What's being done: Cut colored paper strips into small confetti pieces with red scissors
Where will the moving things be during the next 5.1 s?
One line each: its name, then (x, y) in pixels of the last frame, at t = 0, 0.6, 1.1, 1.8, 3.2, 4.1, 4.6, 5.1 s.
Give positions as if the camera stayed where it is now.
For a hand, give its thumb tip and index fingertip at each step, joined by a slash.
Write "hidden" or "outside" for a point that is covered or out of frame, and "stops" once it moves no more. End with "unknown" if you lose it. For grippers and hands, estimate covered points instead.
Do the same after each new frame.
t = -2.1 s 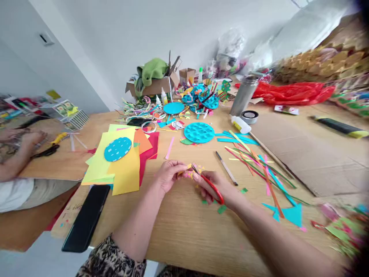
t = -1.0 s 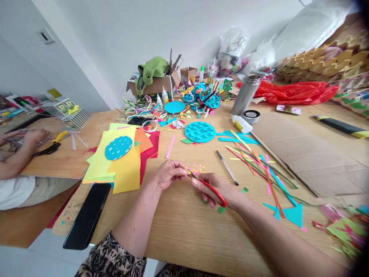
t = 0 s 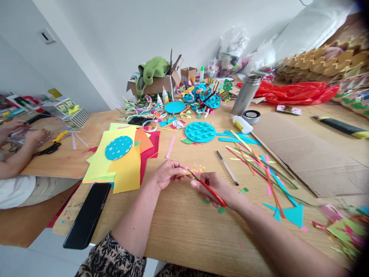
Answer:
left hand: (189, 173)/(188, 174) (190, 165)/(191, 164) (196, 167)/(195, 168) (196, 168)/(195, 170) (194, 167)/(194, 169) (191, 171)/(189, 171) stops
right hand: (188, 185)/(203, 190) (191, 175)/(203, 184) (191, 174)/(199, 183) (191, 177)/(201, 184) (192, 174)/(203, 183) (189, 182)/(200, 189) (191, 183)/(200, 191) (189, 185)/(202, 190)

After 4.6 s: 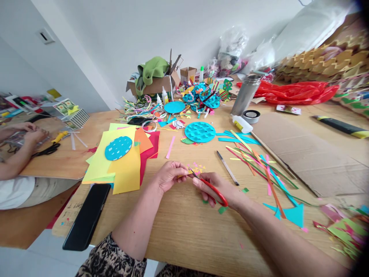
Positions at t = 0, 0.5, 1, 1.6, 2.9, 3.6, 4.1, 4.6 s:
left hand: (190, 173)/(189, 173) (190, 174)/(188, 174) (189, 174)/(188, 174) (189, 175)/(187, 174) (194, 166)/(192, 166) (197, 168)/(195, 170) stops
right hand: (191, 183)/(200, 191) (189, 186)/(202, 190) (189, 186)/(202, 191) (190, 188)/(203, 190) (192, 175)/(200, 183) (191, 176)/(200, 184) (191, 175)/(201, 182) (193, 173)/(204, 182)

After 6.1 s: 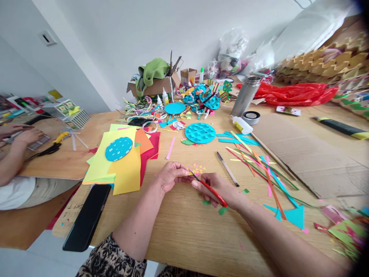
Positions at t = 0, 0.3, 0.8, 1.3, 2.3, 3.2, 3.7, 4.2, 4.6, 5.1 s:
yellow paper strip: (189, 173) (189, 173) (189, 173) (190, 170) (193, 167) (193, 169) (194, 168) (191, 166) (190, 172) (189, 173)
left hand: (191, 174)/(190, 173) (190, 174)/(189, 174) (190, 172)/(191, 172) (191, 170)/(190, 170) (195, 169)/(194, 171) (196, 169)/(195, 170) (196, 169)/(194, 172) (191, 166)/(190, 166) (190, 172)/(189, 172) (190, 174)/(188, 173)
right hand: (191, 186)/(203, 190) (190, 187)/(204, 191) (192, 186)/(205, 190) (192, 181)/(206, 187) (191, 176)/(201, 185) (190, 178)/(201, 185) (191, 175)/(205, 183) (193, 176)/(202, 185) (192, 184)/(202, 190) (190, 187)/(202, 191)

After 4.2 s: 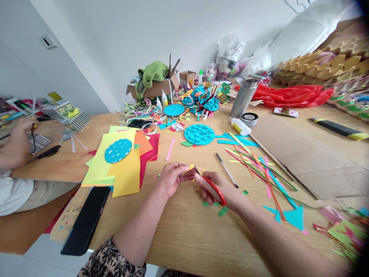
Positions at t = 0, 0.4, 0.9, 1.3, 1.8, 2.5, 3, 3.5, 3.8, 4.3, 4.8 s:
left hand: (190, 168)/(189, 168) (189, 173)/(188, 173) (189, 175)/(187, 175) (189, 175)/(188, 176) (189, 174)/(189, 175) (189, 165)/(189, 164) (193, 169)/(194, 171) (194, 170)/(193, 172) (195, 170)/(193, 171) (196, 170)/(194, 171) (190, 168)/(188, 168)
right hand: (192, 178)/(201, 187) (191, 186)/(201, 191) (189, 188)/(201, 193) (190, 189)/(202, 193) (189, 187)/(202, 191) (191, 178)/(201, 187) stops

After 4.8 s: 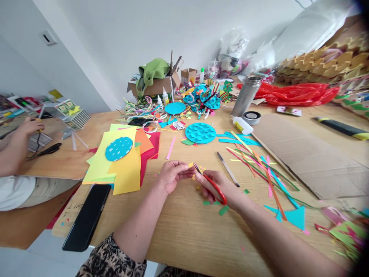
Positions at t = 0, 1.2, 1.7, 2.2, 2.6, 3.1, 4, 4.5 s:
red-handled scissors: (210, 182) (208, 188) (208, 189) (208, 187) (210, 181) (215, 177) (208, 184) (208, 184)
yellow paper strip: (190, 165) (189, 173) (190, 173) (190, 171) (192, 167) (199, 180) (193, 165) (193, 167)
left hand: (191, 167)/(189, 167) (191, 173)/(189, 173) (190, 173)/(189, 173) (191, 172)/(191, 172) (193, 169)/(193, 169) (202, 181)/(201, 182) (193, 165)/(194, 166) (194, 167)/(194, 168)
right hand: (193, 177)/(203, 187) (191, 187)/(203, 191) (191, 187)/(203, 190) (190, 184)/(205, 189) (193, 176)/(205, 184) (197, 176)/(207, 175) (191, 178)/(202, 184) (190, 178)/(202, 185)

